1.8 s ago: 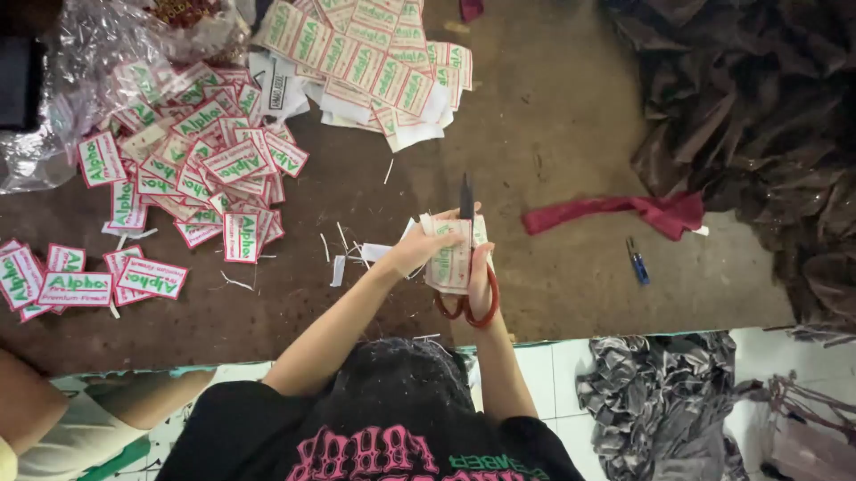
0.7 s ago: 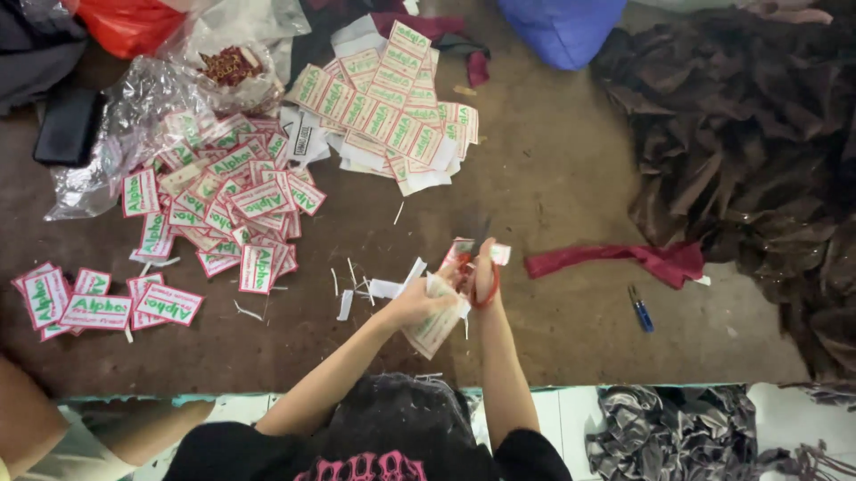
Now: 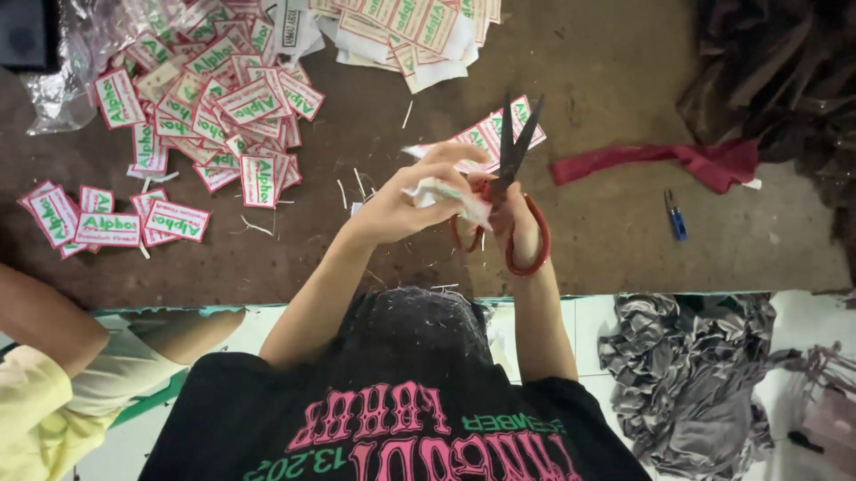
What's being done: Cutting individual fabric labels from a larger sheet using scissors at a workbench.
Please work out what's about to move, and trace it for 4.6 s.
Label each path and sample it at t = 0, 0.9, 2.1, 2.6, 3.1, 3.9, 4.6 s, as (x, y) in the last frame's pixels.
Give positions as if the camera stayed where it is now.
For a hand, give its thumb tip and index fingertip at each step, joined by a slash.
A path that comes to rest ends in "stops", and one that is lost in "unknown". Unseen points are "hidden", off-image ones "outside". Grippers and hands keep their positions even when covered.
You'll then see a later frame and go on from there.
red-handled scissors: (504, 190) (535, 198) (488, 231) (486, 270) (509, 223) (528, 237) (490, 241)
single Alpha fabric label: (452, 195) (471, 196) (431, 149) (411, 145) (423, 158) (395, 147) (439, 151)
left hand: (464, 209)/(473, 204) (486, 254)/(491, 216) (424, 166)/(438, 160) (407, 172)/(417, 169) (420, 184)/(433, 180) (400, 169)/(414, 158) (464, 192)/(462, 164)
right hand: (506, 179)/(469, 182) (497, 185)/(509, 165) (550, 237)/(445, 218) (548, 277)/(449, 274) (561, 221)/(470, 224) (582, 242)/(490, 233) (507, 283)/(457, 222)

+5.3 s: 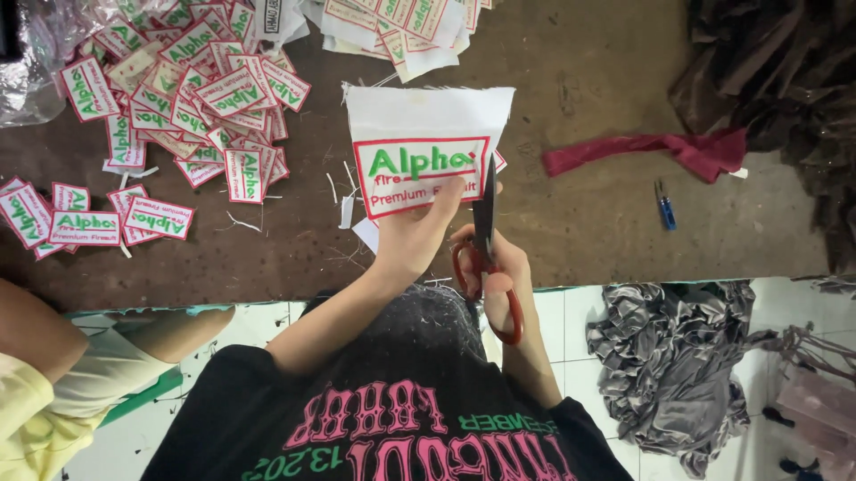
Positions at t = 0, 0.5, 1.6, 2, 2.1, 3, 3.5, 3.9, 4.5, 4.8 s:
single Alpha fabric label: (425, 151) (417, 167) (414, 166) (421, 177) (422, 178) (419, 182) (420, 181) (430, 188) (448, 196) (455, 197)
left hand: (474, 194)/(462, 156) (477, 192)/(471, 172) (465, 191)/(458, 179) (463, 186)/(461, 187) (456, 173)/(471, 196) (465, 192)/(482, 187) (468, 191)/(487, 188) (480, 202)/(499, 202) (487, 209)/(512, 248) (515, 218)/(508, 212)
right hand: (508, 293)/(450, 244) (509, 293)/(448, 251) (464, 266)/(451, 227) (498, 284)/(433, 236) (498, 284)/(432, 238) (498, 295)/(431, 257) (499, 287)/(438, 239) (503, 291)/(441, 262) (508, 287)/(462, 221) (518, 241)/(462, 241)

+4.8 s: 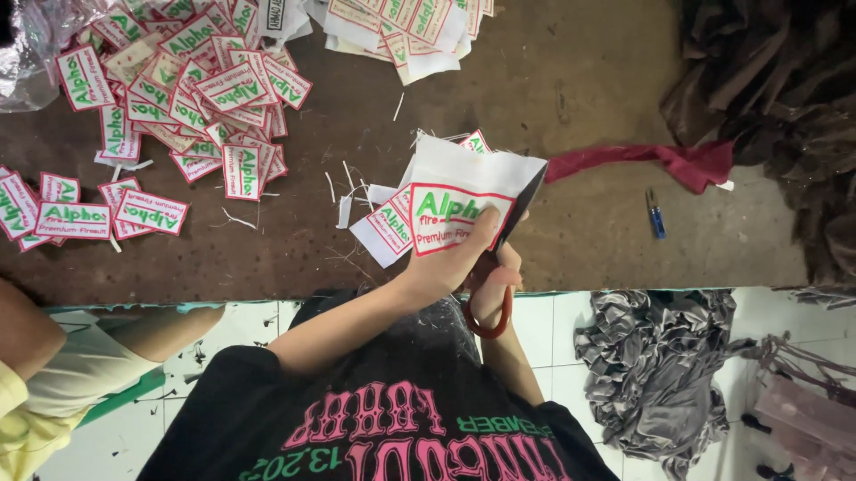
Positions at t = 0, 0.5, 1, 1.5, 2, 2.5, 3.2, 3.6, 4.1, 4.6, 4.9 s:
red-handled scissors: (492, 251) (492, 241) (495, 244) (491, 245) (488, 248) (494, 255) (508, 265) (499, 254) (505, 242) (454, 231) (448, 232)
single Alpha fabric label: (465, 195) (461, 184) (464, 191) (469, 179) (463, 174) (475, 178) (481, 159) (472, 144) (485, 136) (417, 132) (416, 136)
left hand: (525, 217)/(517, 212) (495, 212)/(487, 191) (491, 228)/(479, 202) (485, 210)/(488, 203) (481, 211)/(485, 192) (493, 202)/(497, 184) (474, 186)/(483, 170) (471, 184)/(466, 190) (484, 179)/(477, 187) (428, 175)/(426, 183) (424, 178)/(419, 184)
right hand: (523, 241)/(466, 241) (522, 263)/(459, 221) (527, 267)/(461, 258) (539, 279)/(452, 256) (536, 279)/(455, 238) (501, 253)/(455, 215) (518, 289)/(483, 273) (493, 256)/(481, 274) (511, 248)/(484, 260) (472, 254)/(435, 257) (464, 254)/(429, 254)

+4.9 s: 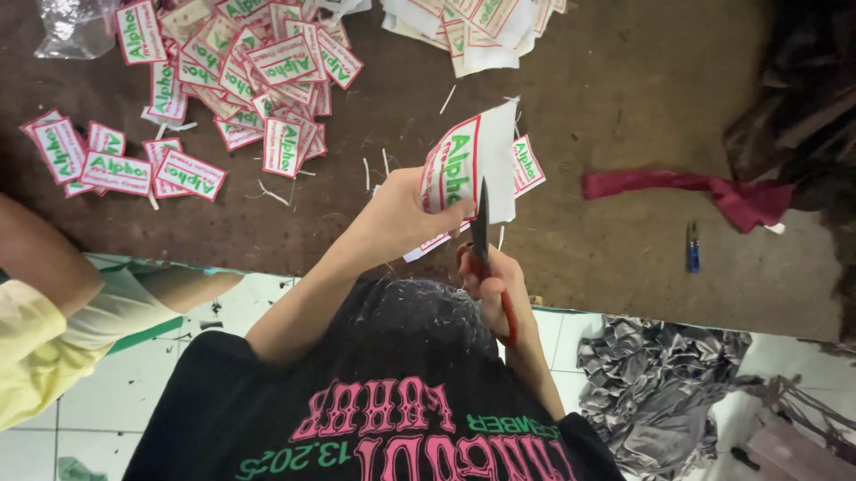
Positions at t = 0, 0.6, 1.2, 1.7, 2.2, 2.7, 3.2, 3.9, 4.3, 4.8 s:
red-handled scissors: (483, 259) (480, 275) (494, 280) (501, 287) (507, 281) (506, 283) (507, 285) (496, 259) (481, 251) (522, 243)
single Alpha fabric label: (469, 164) (467, 182) (483, 206) (486, 230) (484, 244) (482, 257) (480, 266) (468, 252) (455, 240) (372, 118)
left hand: (471, 208)/(465, 213) (471, 224)/(466, 229) (488, 253)/(485, 243) (505, 240)/(501, 214) (509, 251)/(505, 230) (508, 229)/(500, 220) (505, 239)/(499, 230) (491, 223)/(489, 213) (472, 214)/(471, 205) (355, 84)/(360, 82)
right hand: (498, 291)/(459, 274) (500, 316)/(458, 291) (506, 328)/(469, 306) (513, 327)/(473, 298) (508, 323)/(477, 305) (500, 307)/(476, 293) (500, 311)/(480, 305) (502, 296)/(472, 300) (497, 272)/(457, 279) (558, 254)/(496, 268)

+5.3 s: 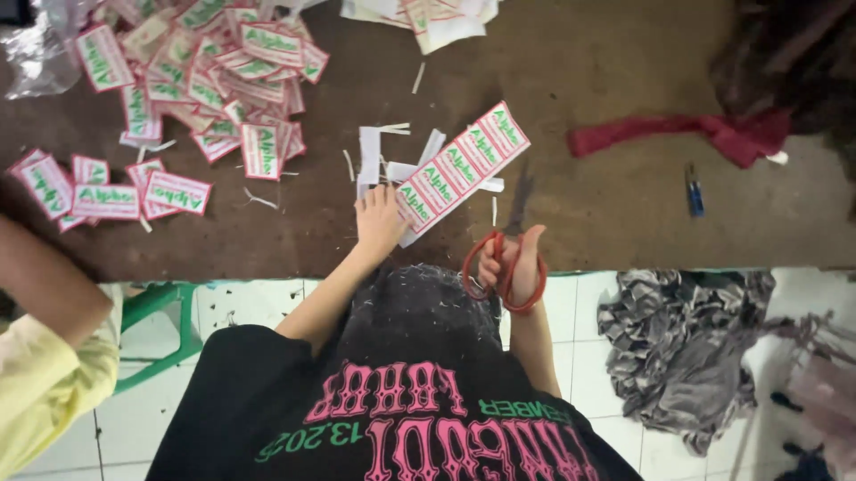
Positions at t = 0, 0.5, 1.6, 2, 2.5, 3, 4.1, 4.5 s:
red-handled scissors: (512, 235) (495, 253) (483, 250) (483, 252) (483, 249) (484, 254) stops
strip of Alpha labels: (459, 170) (459, 148) (476, 177) (476, 166) (469, 158) (457, 135) (479, 164) (485, 170)
single Alpha fabric label: (413, 210) (428, 174) (444, 173) (445, 169) (444, 171) (446, 184) (446, 205) (447, 208)
left hand: (409, 223)/(390, 190) (423, 164)/(424, 141) (433, 157)/(450, 135) (433, 151)/(449, 128) (436, 154)/(449, 133) (461, 177)/(459, 159) (457, 190)/(452, 187) (458, 193)/(456, 190)
right hand: (546, 229)/(486, 252) (505, 246)/(474, 278) (487, 251)/(470, 282) (490, 259)/(466, 288) (479, 267)/(471, 288) (498, 277)/(464, 287) (498, 286)/(456, 289) (493, 283)/(461, 286)

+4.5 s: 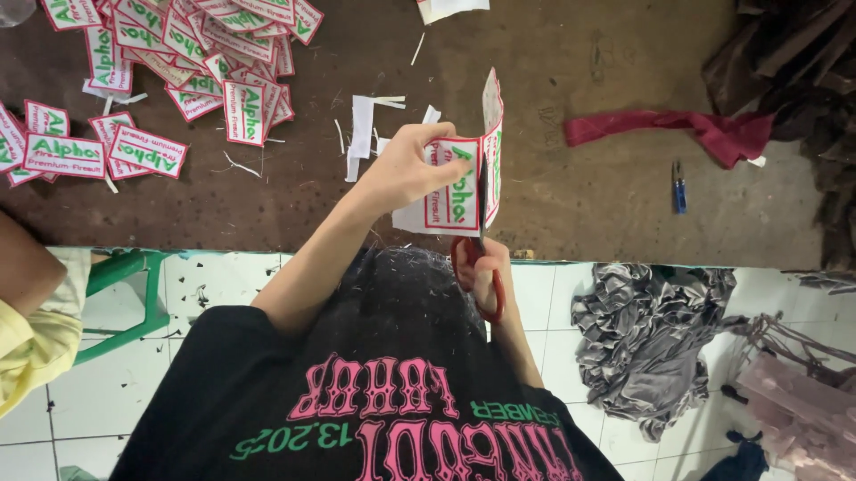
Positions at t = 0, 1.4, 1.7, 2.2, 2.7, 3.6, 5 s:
red-handled scissors: (481, 238) (487, 233) (488, 232) (486, 229) (483, 230) (482, 226) (561, 213)
strip of Alpha labels: (492, 147) (488, 183) (499, 210) (498, 212) (497, 210) (499, 207) (447, 94)
single Alpha fabric label: (445, 186) (461, 208) (462, 213) (458, 217) (455, 211) (456, 214) (494, 228)
left hand: (461, 170)/(459, 166) (486, 176)/(475, 184) (485, 181)/(513, 146) (478, 192)/(464, 201) (476, 186)/(462, 194) (475, 187)/(462, 194) (463, 229)/(464, 215)
right hand: (492, 265)/(455, 268) (517, 266)/(455, 274) (517, 262)/(452, 270) (508, 251)/(450, 263) (517, 231)/(450, 263) (504, 245)/(459, 274) (517, 215)/(523, 216)

